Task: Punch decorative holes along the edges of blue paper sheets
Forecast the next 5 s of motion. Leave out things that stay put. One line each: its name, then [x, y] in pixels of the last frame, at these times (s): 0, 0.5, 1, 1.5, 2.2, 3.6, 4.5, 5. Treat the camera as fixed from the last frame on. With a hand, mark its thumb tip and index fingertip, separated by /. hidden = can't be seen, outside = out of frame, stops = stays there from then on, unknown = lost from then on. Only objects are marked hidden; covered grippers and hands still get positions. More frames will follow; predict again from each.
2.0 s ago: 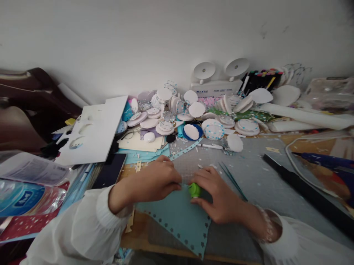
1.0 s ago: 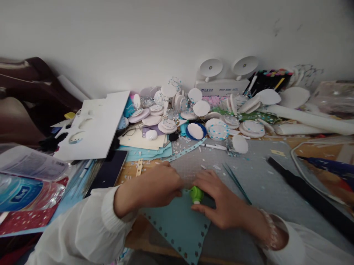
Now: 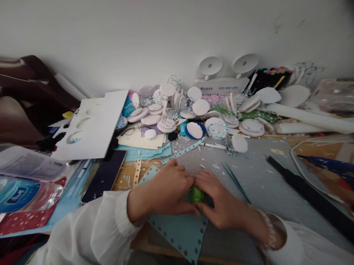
green craft hole punch: [196, 194] [196, 196] [194, 185] [195, 174] [215, 177] [196, 194] [203, 189] [226, 206]
blue paper sheet with punched edges: [180, 229] [171, 221] [169, 214] [165, 224] [166, 223] [159, 232] [175, 216] [215, 235]
left hand: [198, 214]/[185, 193] [176, 195]/[172, 198] [173, 188]/[169, 191] [167, 198]/[165, 199] [167, 196]/[165, 198] [171, 198]/[167, 206] [179, 195]/[172, 204] [195, 234]/[189, 250]
right hand: [198, 202]/[191, 195] [193, 210]/[190, 195] [192, 192]/[189, 178] [193, 181]/[192, 170] [215, 162]/[199, 181] [192, 208]/[188, 190] [207, 208]/[201, 182] [239, 247]/[219, 196]

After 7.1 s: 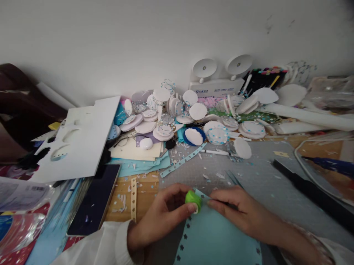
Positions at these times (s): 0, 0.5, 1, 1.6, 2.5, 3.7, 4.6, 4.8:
green craft hole punch: [193, 201] [193, 205] [192, 207] [191, 208] [190, 202] [190, 198] [181, 186] [184, 185]
blue paper sheet with punched edges: [218, 237] [219, 238] [218, 242] [214, 244] [213, 236] [208, 238] stops
left hand: [200, 207]/[196, 199] [202, 223]/[196, 201] [205, 224]/[196, 207] [201, 217]/[195, 201] [200, 220]/[194, 197] [199, 212]/[196, 194] [178, 172]/[194, 190] [183, 174]/[196, 192]
right hand: [206, 201]/[223, 217] [205, 204]/[220, 219] [204, 207]/[215, 224] [193, 227]/[188, 197] [204, 196]/[206, 204] [196, 202]/[194, 189] [208, 197]/[203, 205] [213, 191]/[208, 198]

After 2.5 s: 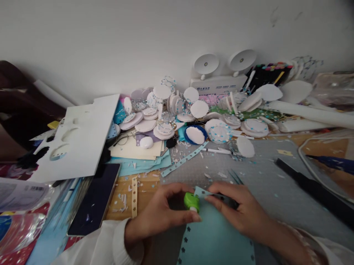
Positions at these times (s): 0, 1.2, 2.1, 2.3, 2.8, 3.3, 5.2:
green craft hole punch: [191, 202] [191, 198] [183, 185] [186, 185] [184, 179] [192, 183] [188, 187]
blue paper sheet with punched edges: [216, 237] [211, 239] [212, 238] [212, 237] [218, 246] [214, 244] outside
left hand: [203, 221]/[196, 197] [201, 212]/[197, 194] [179, 172]/[196, 190] [185, 174]/[197, 192] [193, 191]/[193, 170] [198, 192]/[203, 170] outside
right hand: [206, 196]/[208, 204] [197, 202]/[195, 189] [211, 197]/[205, 205] [216, 191]/[211, 199] [234, 183]/[233, 192] [237, 176]/[228, 176] [267, 248]/[263, 256]

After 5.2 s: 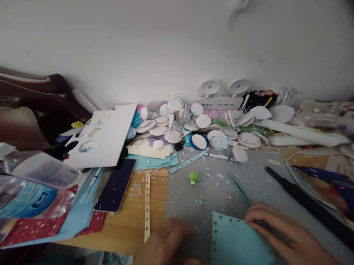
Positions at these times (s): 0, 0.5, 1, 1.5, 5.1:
blue paper sheet with punched edges: [238, 241] [225, 250] [204, 238] [204, 239] [171, 226]
left hand: outside/[196, 240] [197, 213]/[206, 197] [184, 206]/[190, 208] [191, 216]/[191, 213] [192, 241]/[202, 212]
right hand: [252, 222]/[249, 230] [238, 231]/[235, 241] [212, 208]/[203, 209] [216, 215]/[203, 210] unknown

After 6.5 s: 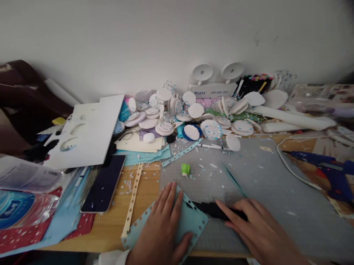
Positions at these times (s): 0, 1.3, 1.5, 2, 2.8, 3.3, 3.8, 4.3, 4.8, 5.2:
green craft hole punch: [185, 169] [185, 169] [185, 169] [185, 169] [185, 169] [205, 162] [198, 179] [195, 182] [196, 184] [194, 187]
blue paper sheet with punched edges: [166, 221] [162, 222] [162, 216] [181, 225] [185, 237] [184, 205] [186, 199] [185, 206] [187, 208] [185, 213]
long black craft knife: [218, 211] [227, 180] [264, 182] [282, 194] stops
short punched blue paper strip: hidden [195, 225] [203, 239] [165, 207] hidden hidden hidden hidden hidden hidden
left hand: [184, 232]/[185, 193] [183, 228]/[185, 205] [183, 225]/[192, 210] [170, 211]/[172, 217] [179, 212]/[176, 220] [191, 178]/[175, 192] [184, 180]/[178, 195] [185, 183]/[180, 198] [187, 186]/[180, 200] [200, 204]/[190, 187]
right hand: [230, 221]/[216, 201] [236, 197]/[234, 179] [271, 193]/[271, 180] [198, 224]/[200, 203] [202, 199]/[200, 201] [201, 163]/[197, 162] [196, 186]/[193, 175] [191, 191]/[189, 177] [190, 191]/[189, 183] [190, 192]/[187, 186]

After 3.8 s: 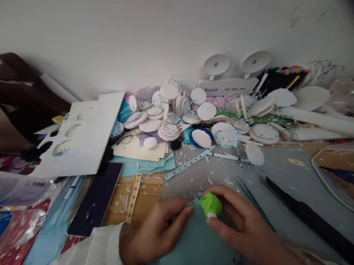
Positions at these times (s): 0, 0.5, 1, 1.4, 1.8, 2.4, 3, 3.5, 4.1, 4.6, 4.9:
green craft hole punch: [211, 205] [207, 209] [208, 211] [205, 217] [205, 213] [209, 208] [207, 214] [201, 221] [204, 219] [206, 215] [207, 219]
blue paper sheet with punched edges: [196, 239] [194, 247] [197, 249] [194, 260] [191, 256] [191, 250] [188, 253] [184, 264] [186, 257] [189, 253] [185, 256]
left hand: [192, 208]/[185, 229] [194, 210]/[187, 230] [196, 214]/[187, 233] [217, 251]/[200, 215] [202, 229]/[197, 221] [188, 212]/[178, 227] [190, 214]/[180, 229] [206, 243]/[197, 223] [195, 217]/[183, 231] [189, 212]/[179, 227] [195, 223]/[186, 223]
right hand: [209, 216]/[205, 200] [202, 226]/[198, 200] [201, 225]/[199, 209] [201, 226]/[197, 215] [198, 227]/[195, 215] [202, 224]/[197, 203] [202, 227]/[198, 206] [203, 231]/[195, 223] [197, 232]/[194, 218] [202, 232]/[197, 207] [202, 232]/[198, 215]

